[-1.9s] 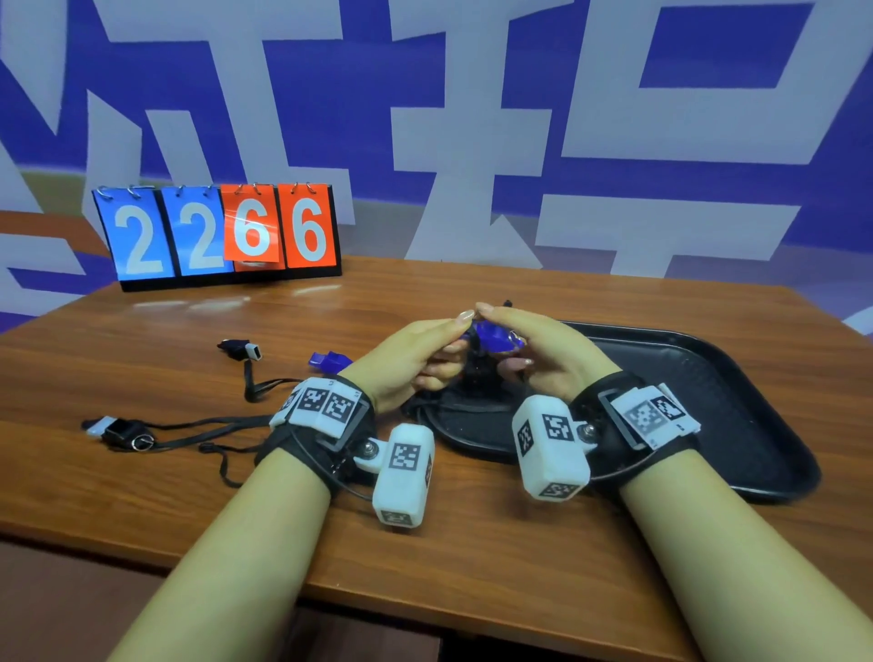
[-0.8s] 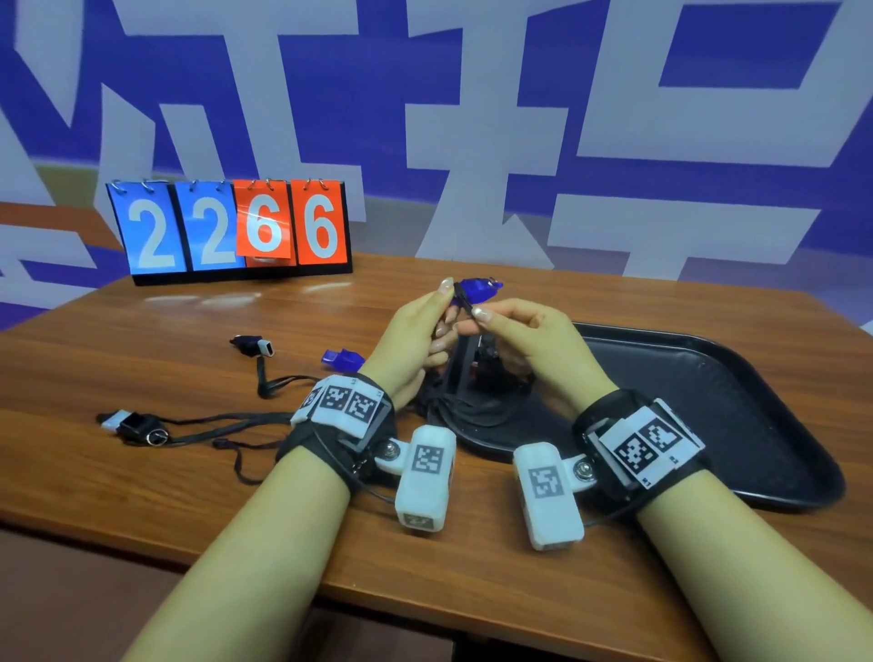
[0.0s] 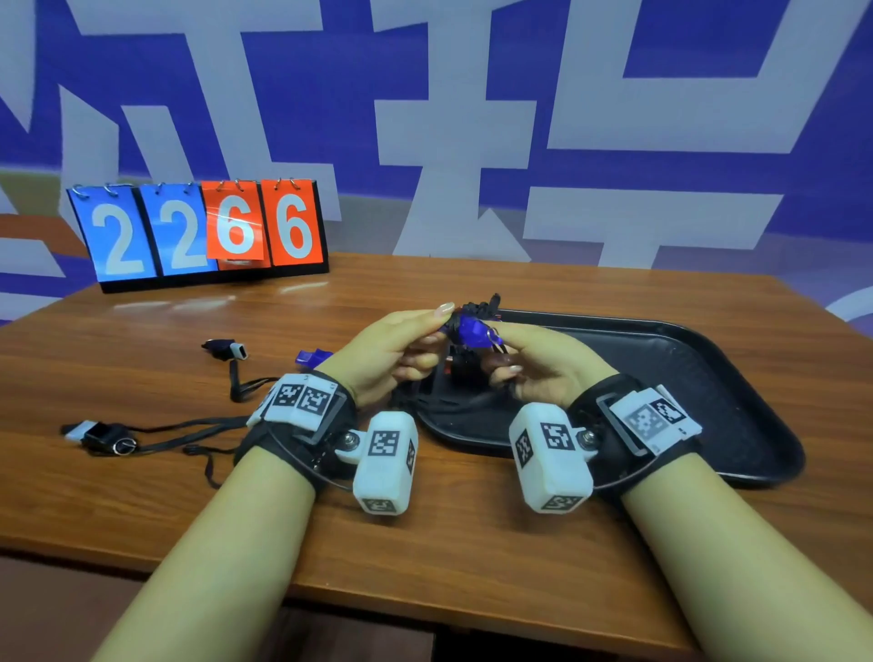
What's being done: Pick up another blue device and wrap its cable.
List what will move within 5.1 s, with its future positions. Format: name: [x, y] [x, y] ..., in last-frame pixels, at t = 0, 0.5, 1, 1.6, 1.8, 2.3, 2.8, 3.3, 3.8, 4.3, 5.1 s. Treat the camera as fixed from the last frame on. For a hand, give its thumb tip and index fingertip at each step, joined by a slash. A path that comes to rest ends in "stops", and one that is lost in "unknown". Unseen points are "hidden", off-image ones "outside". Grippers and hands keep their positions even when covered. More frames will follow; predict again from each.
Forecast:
blue whistle with black cord: [472, 332] [464, 331] [454, 297] [460, 296] [464, 309] [482, 347] [469, 326] [451, 297] [458, 292] [466, 305] [457, 314]
left hand: [454, 306]/[435, 344] [447, 305]/[449, 343] [434, 290]/[436, 325] [430, 284]/[423, 326] [435, 290]/[421, 331] [461, 321]/[438, 355] [450, 308]/[432, 342] [438, 291]/[446, 320] [430, 284]/[424, 325] [443, 297]/[452, 318] [445, 296]/[466, 348]
right hand: [470, 326]/[474, 328] [477, 300]/[473, 293] [460, 314]/[453, 311] [453, 321]/[436, 332] [455, 331]/[456, 357] [473, 319]/[460, 323] [485, 303]/[486, 299] [464, 306]/[458, 301] [464, 306]/[457, 285] [468, 312]/[458, 319] [464, 308]/[453, 314]

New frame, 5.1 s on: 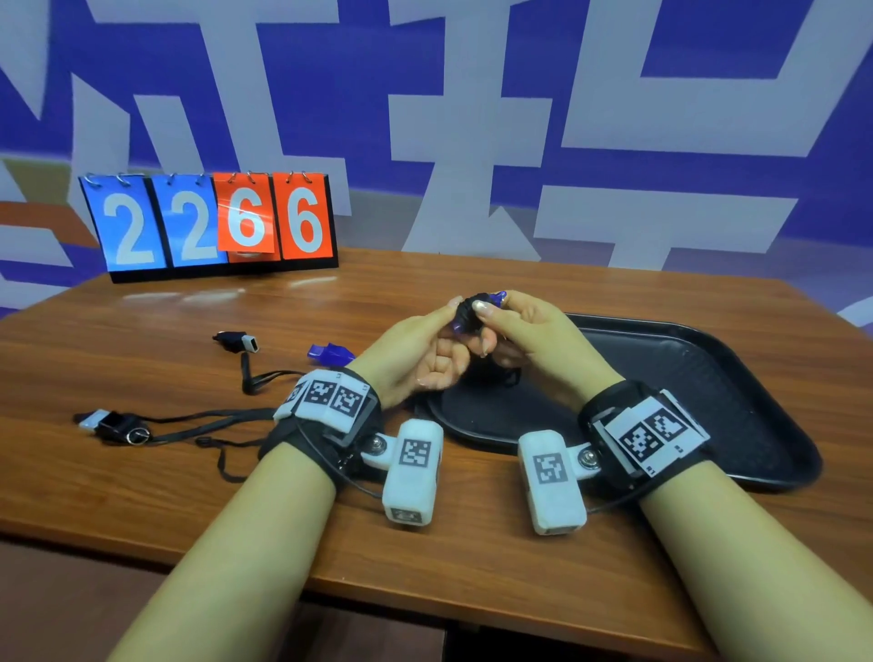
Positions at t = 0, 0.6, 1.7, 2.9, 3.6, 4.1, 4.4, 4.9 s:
blue whistle with black cord: [473, 311] [480, 295] [461, 319] [470, 306] [482, 320] stops
left hand: [461, 293]/[482, 345] [460, 293]/[468, 320] [465, 292]/[484, 318] [461, 305]/[488, 298] [475, 325]/[480, 314] [477, 333]/[468, 315] [483, 337]/[484, 310] [479, 328]/[479, 324]
right hand: [480, 305]/[469, 311] [488, 299]/[478, 316] [470, 316]/[456, 308] [501, 291]/[502, 288] [481, 306]/[492, 324] [493, 324]/[483, 328] [496, 326]/[493, 329] [489, 332]/[489, 333]

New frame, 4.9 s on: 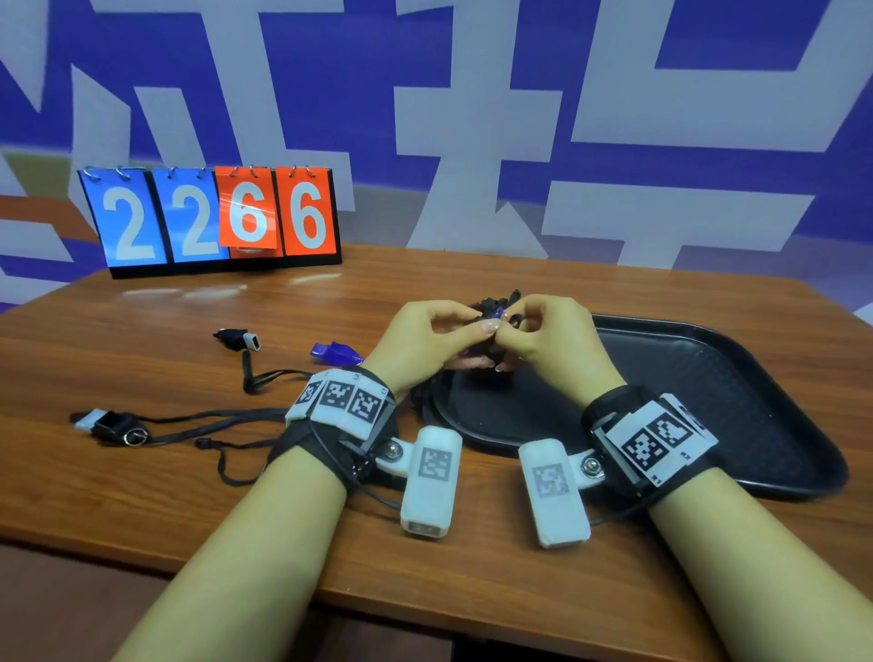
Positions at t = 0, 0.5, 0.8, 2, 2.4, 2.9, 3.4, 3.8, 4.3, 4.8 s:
blue whistle with black cord: [492, 321] [483, 326] [467, 317] [487, 318] [482, 319] [486, 318] [491, 318] [482, 317] [480, 320] [467, 317]
left hand: [489, 327]/[488, 323] [476, 331]/[475, 327] [466, 316]/[469, 315] [480, 324]/[483, 311] [477, 322]/[483, 311] [481, 323]/[480, 311] [488, 327]/[483, 311] [476, 323]/[474, 313] [481, 332]/[478, 320] [474, 319]/[467, 309]
right hand: [499, 331]/[498, 332] [496, 326]/[491, 330] [514, 294]/[502, 291] [495, 315]/[478, 310] [497, 315]/[484, 308] [500, 318]/[504, 328] [503, 324]/[497, 326] [497, 323]/[489, 320] [491, 327]/[490, 330] [487, 315]/[464, 312]

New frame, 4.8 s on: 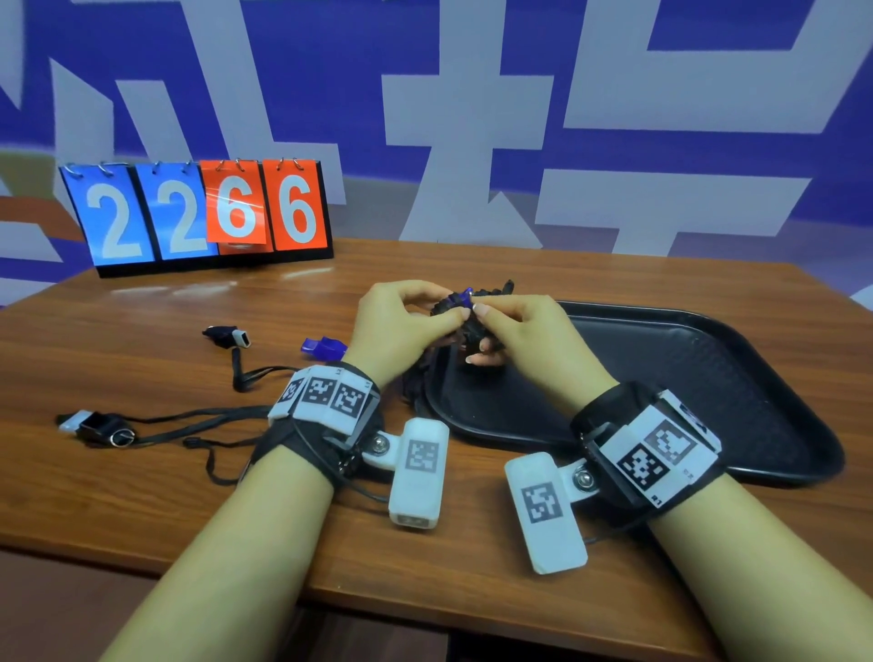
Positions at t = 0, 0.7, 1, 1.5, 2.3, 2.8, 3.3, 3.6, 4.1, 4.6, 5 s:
blue whistle with black cord: [458, 308] [463, 301] [468, 307] [465, 317] [474, 310] [478, 311] [464, 310] [477, 312] [472, 308] [467, 304] [464, 300]
left hand: [465, 311]/[458, 301] [458, 295]/[473, 289] [463, 305]/[477, 290] [461, 308]/[481, 310] [471, 318]/[478, 308] [475, 323]/[472, 313] [462, 318]/[474, 304] [478, 325]/[476, 302] [479, 316]/[469, 305] [459, 292]/[464, 299] [458, 279]/[475, 298]
right hand: [478, 306]/[456, 304] [477, 302]/[475, 295] [479, 302]/[472, 291] [483, 303]/[470, 293] [491, 300]/[487, 308] [490, 311]/[496, 322] [476, 313]/[489, 312] [490, 321]/[506, 317] [487, 314]/[480, 317] [498, 286]/[483, 288] [483, 318]/[472, 315]

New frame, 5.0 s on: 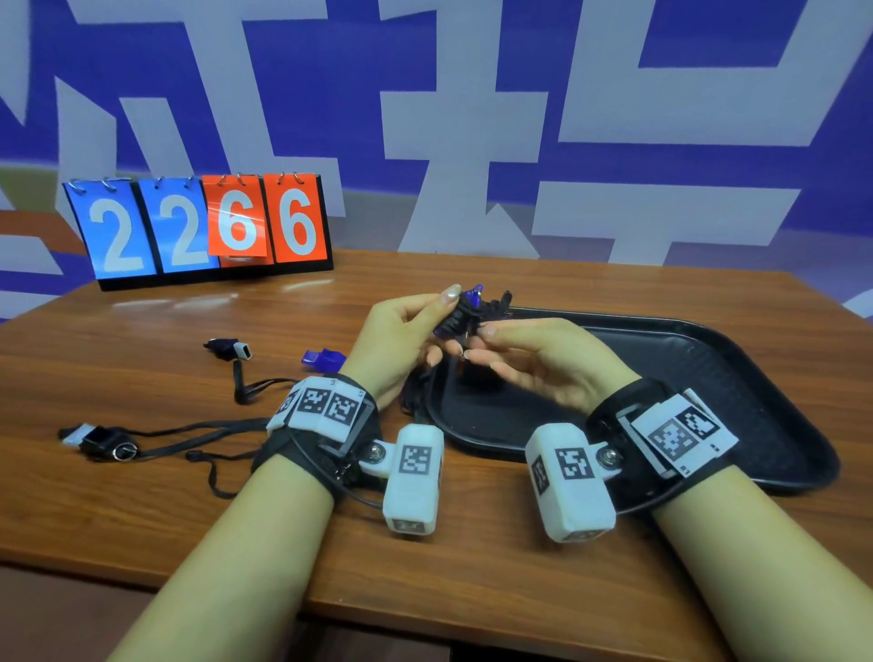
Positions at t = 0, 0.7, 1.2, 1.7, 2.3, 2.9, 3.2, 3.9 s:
blue whistle with black cord: [462, 313] [493, 380] [475, 347] [464, 338] [507, 294] [541, 297] [542, 309] [530, 316]
left hand: [457, 292]/[474, 310] [494, 361]/[503, 370] [478, 326]/[458, 330] [463, 309]/[451, 319] [499, 292]/[491, 279] [516, 306]/[540, 294] [515, 321]/[549, 306] [512, 328]/[529, 303]
right hand: [481, 329]/[471, 327] [480, 364]/[469, 356] [496, 310]/[488, 305] [476, 331]/[471, 318] [526, 289]/[522, 280] [553, 307]/[548, 293] [549, 328]/[548, 308] [541, 324]/[542, 307]

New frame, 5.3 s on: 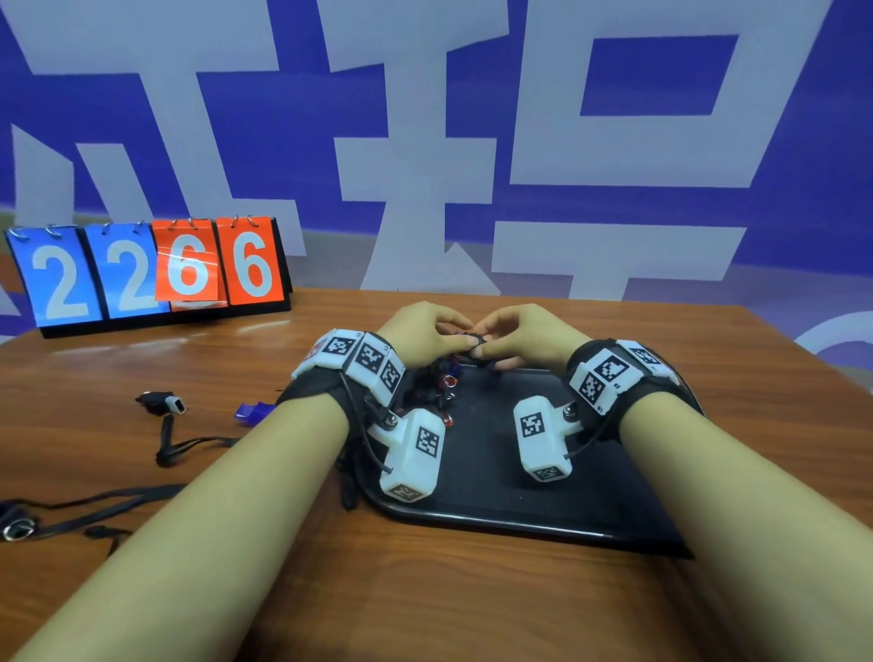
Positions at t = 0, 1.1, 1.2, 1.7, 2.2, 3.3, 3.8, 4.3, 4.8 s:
blue whistle with black cord: [471, 347] [482, 361] [481, 356] [476, 330] [484, 345] [495, 346] [482, 359] stops
left hand: [475, 342]/[473, 329] [477, 349]/[472, 357] [478, 345]/[469, 353] [475, 316]/[464, 336] [481, 335]/[470, 342] [483, 353]/[480, 341] [470, 364]/[475, 352] [457, 362]/[481, 349] [460, 362]/[475, 343]
right hand: [473, 356]/[473, 341] [492, 352]/[474, 343] [492, 343]/[483, 333] [486, 319]/[481, 319] [488, 357]/[491, 330] [501, 370]/[490, 355] [493, 358]/[491, 348] [494, 367]/[494, 360] [485, 365]/[490, 348]

